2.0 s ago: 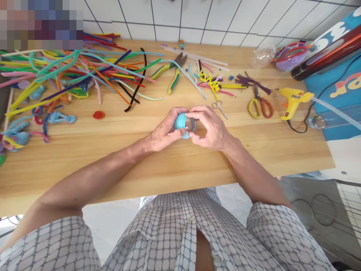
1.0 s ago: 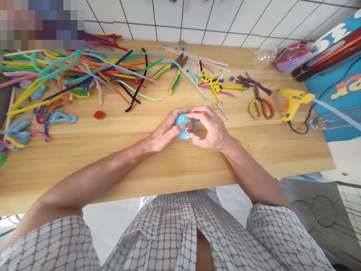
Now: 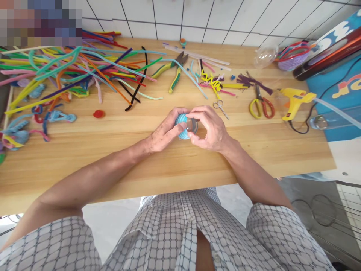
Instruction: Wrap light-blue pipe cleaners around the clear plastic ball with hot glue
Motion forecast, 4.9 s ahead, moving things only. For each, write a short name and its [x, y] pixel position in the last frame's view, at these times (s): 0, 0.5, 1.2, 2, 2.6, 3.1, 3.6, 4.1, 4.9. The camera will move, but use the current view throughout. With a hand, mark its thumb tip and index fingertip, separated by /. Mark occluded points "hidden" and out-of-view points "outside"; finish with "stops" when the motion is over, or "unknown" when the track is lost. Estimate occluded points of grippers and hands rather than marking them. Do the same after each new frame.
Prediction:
left hand: [185, 126]/[190, 113] [185, 124]/[189, 114] [184, 123]/[188, 113] [188, 134]/[189, 113] [184, 125]/[188, 113] [185, 125]/[188, 114] [185, 125]/[190, 114] [184, 123]/[189, 114] [189, 127]/[189, 114]

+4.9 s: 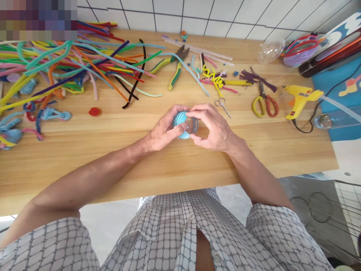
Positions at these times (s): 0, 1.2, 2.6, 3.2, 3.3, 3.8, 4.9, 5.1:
left hand: [189, 127]/[189, 112] [186, 123]/[192, 108] [187, 122]/[191, 111] [175, 107]/[177, 111] [180, 112]/[181, 109] [186, 122]/[188, 105] stops

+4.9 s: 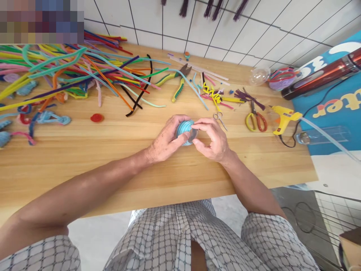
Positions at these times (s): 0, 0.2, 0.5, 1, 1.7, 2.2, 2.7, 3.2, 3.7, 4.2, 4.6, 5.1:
right hand: [193, 140]/[190, 127] [192, 140]/[189, 127] [191, 140]/[189, 127] [191, 140]/[188, 128] [190, 141]/[188, 129] [189, 141]/[188, 128] [189, 141]/[188, 128] [189, 140]/[186, 128] [189, 138]/[185, 129] [223, 139]/[225, 128] [284, 138]/[288, 136] [274, 129]/[284, 128]

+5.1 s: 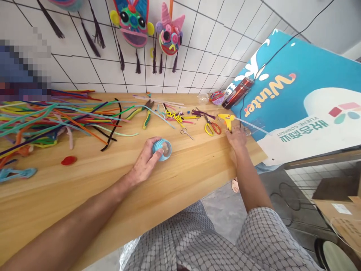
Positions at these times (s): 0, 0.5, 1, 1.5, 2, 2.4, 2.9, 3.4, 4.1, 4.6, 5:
yellow hot glue gun: [227, 119] [232, 116] [195, 118] [184, 129] stops
right hand: [226, 130]/[232, 128] [229, 119]/[229, 119] [186, 128]/[193, 124] [181, 137]/[187, 138] [185, 140]/[188, 139] [184, 139]/[184, 136] stops

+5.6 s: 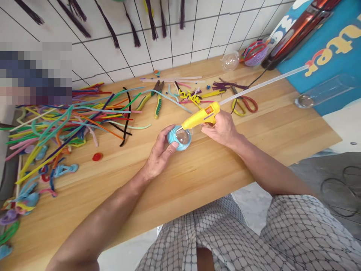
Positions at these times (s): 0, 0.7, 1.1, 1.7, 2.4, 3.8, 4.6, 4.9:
yellow hot glue gun: [203, 117] [296, 79] [290, 85] [279, 95] stops
right hand: [202, 124]/[204, 122] [289, 88]/[296, 83] unknown

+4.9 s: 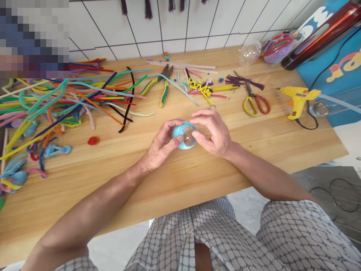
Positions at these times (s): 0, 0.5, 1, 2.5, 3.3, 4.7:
clear plastic ball wrapped with light-blue pipe cleaners: [185, 135] [209, 139] [221, 132] [183, 129] [180, 131] [184, 133]
left hand: [183, 139]/[182, 125] [184, 141]/[185, 128] [187, 143]/[189, 130] [180, 134]/[177, 117] [179, 136]/[178, 116] [184, 142]/[181, 116]
right hand: [193, 133]/[189, 121] [213, 102]/[218, 95] [222, 132]/[218, 117] [188, 123]/[185, 119] [185, 128]/[183, 119] [183, 131]/[183, 119]

